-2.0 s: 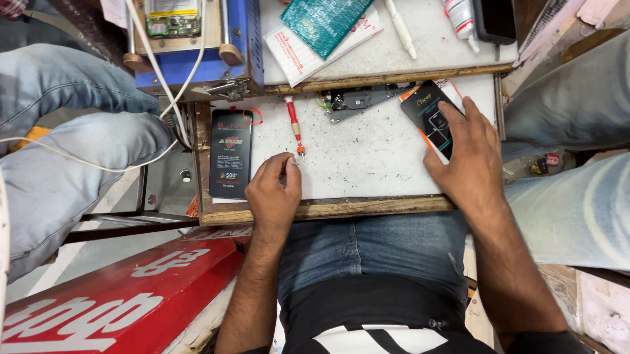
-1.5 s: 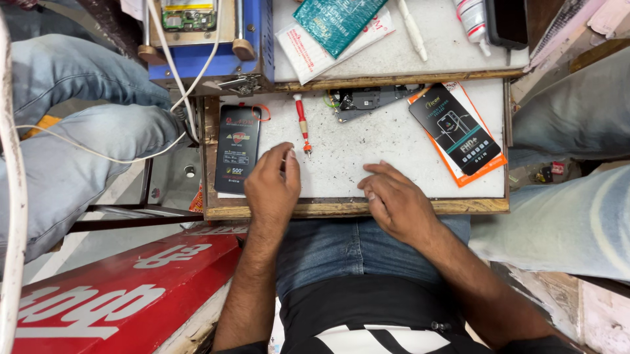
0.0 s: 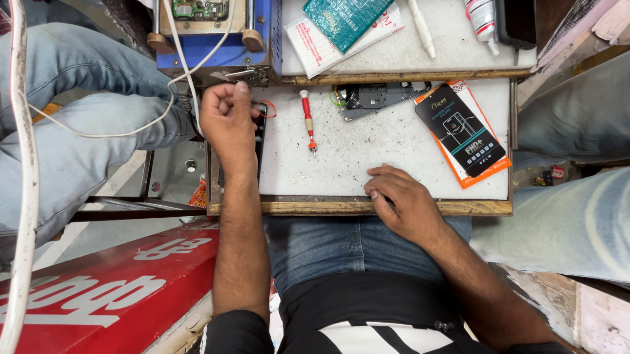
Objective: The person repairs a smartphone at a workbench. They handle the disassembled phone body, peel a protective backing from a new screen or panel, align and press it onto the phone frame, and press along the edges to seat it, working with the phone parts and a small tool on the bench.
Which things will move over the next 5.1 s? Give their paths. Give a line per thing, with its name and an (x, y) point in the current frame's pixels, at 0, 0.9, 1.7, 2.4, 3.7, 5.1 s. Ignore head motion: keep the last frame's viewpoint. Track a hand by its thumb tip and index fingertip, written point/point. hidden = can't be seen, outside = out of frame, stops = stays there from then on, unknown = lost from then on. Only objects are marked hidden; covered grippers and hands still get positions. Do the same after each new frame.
left hand: (244, 85)/(242, 92) (240, 89)/(239, 89) (229, 76)/(227, 74) (235, 76)/(217, 58) (270, 143)/(261, 137) (261, 119)/(254, 118)

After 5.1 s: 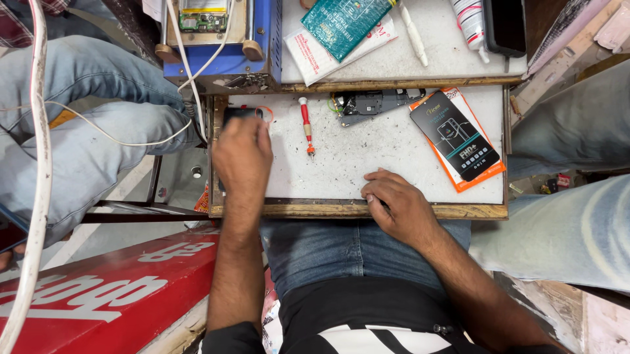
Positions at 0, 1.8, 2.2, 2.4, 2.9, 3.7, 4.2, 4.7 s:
disassembled phone frame: (203, 14) (203, 14) (203, 14) (203, 14) (203, 14) (203, 14) outside (185, 6)
slim white brush tool: hidden hidden outside outside (322, 142) (303, 135) (310, 129) (315, 131)
left hand: (262, 126)/(256, 126) (314, 160)/(310, 161) (313, 158)/(309, 158) (319, 155)/(313, 147) (337, 150)/(342, 139) (306, 142)/(317, 131) (309, 141)/(320, 140) (314, 142)/(322, 133)

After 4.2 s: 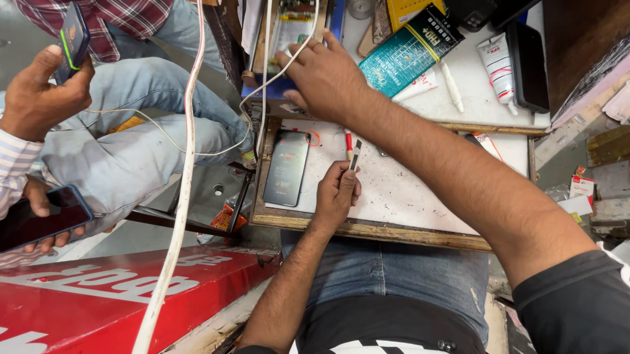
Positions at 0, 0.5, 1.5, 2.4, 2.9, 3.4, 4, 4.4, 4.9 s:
disassembled phone frame: (294, 26) (300, 44) (394, 201) (365, 207) (377, 207) stops
slim white brush tool: (355, 157) (359, 160) (393, 189) hidden hidden hidden (403, 191) hidden hidden
left hand: (355, 167)/(361, 169) (359, 169)/(365, 163) (391, 195)/(396, 179) (409, 202)/(414, 181) (407, 193)/(414, 180) (408, 194)/(412, 183) (404, 195)/(404, 184) (408, 191)/(409, 182) (409, 198)/(414, 186)
right hand: (277, 93)/(267, 42) (304, 65)/(281, 44) (417, 217)/(430, 173) (418, 226)/(423, 185) (418, 225)/(422, 182) (416, 225)/(421, 182) (419, 228)/(425, 177) (417, 228)/(437, 166) (418, 226)/(436, 165)

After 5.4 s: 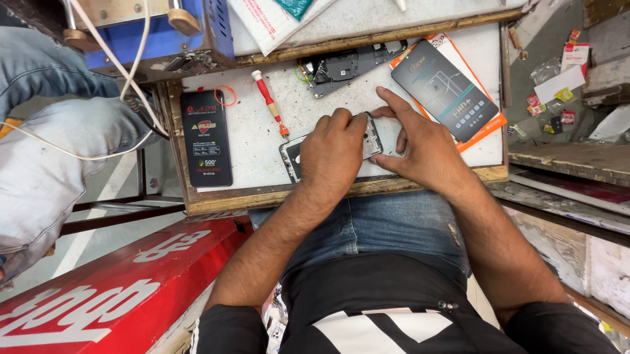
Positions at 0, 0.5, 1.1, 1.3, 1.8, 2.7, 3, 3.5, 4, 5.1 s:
left hand: (355, 136)/(360, 116) (367, 153)/(370, 135) (371, 161)/(369, 146) (368, 155)/(368, 136) (364, 148)/(364, 136) (361, 144)/(363, 123) (356, 130)/(359, 111) (349, 144)/(346, 127) (324, 135)/(310, 116) (351, 179)/(338, 133)
right hand: (374, 166)/(383, 88) (379, 163)/(381, 90) (381, 161)/(378, 94) (378, 160)/(376, 96) (376, 162)/(376, 99) (375, 161)/(373, 113) (372, 161)/(373, 112) (380, 147)/(373, 115) (379, 134)/(375, 111) (376, 133)/(372, 111)

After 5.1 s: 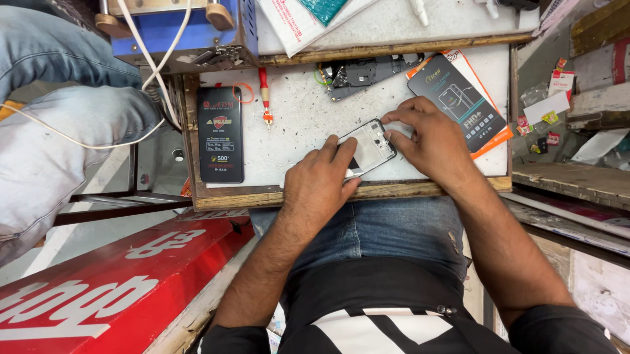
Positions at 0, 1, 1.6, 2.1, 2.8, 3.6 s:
disassembled phone frame: (350, 155) (344, 147) (345, 145) (347, 147) (350, 141) (362, 133)
slim white brush tool: hidden (337, 172) (339, 174) (340, 174) (317, 137) (325, 137)
left hand: (359, 183)/(350, 138) (348, 179)/(343, 138) (348, 180)/(349, 139) (346, 181)/(349, 140) (320, 144)/(325, 126) (336, 141)/(317, 107)
right hand: (386, 140)/(383, 119) (396, 147)/(379, 112) (394, 128)/(384, 114) (395, 125)/(387, 121) (397, 136)/(395, 117) (342, 159)/(343, 122)

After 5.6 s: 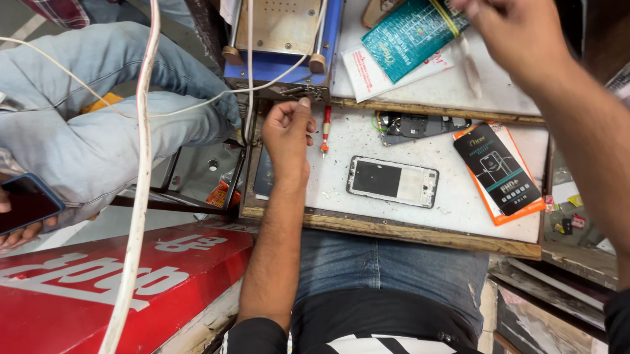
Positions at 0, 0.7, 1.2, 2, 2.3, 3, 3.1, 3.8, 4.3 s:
disassembled phone frame: (392, 182) (388, 180) (392, 194) (387, 207) (385, 209) (383, 184) stops
small metal blade: (304, 99) (306, 101) (347, 174) (359, 183) (357, 172) (353, 148) stops
left hand: (307, 100)/(304, 108) (311, 97)/(303, 103) (341, 171)/(343, 166) (363, 187)/(360, 177) (356, 184)/(357, 172) (353, 149)/(353, 140) (348, 154)/(349, 143) (351, 152)/(350, 143) (355, 152)/(354, 143)
right hand: (466, 0)/outside (415, 214)/(422, 178) (421, 219)/(450, 173) (413, 237)/(416, 203) (406, 242)/(414, 206) (413, 201)/(409, 176) (415, 200)/(409, 177) (410, 208)/(407, 182) (411, 207)/(409, 184)

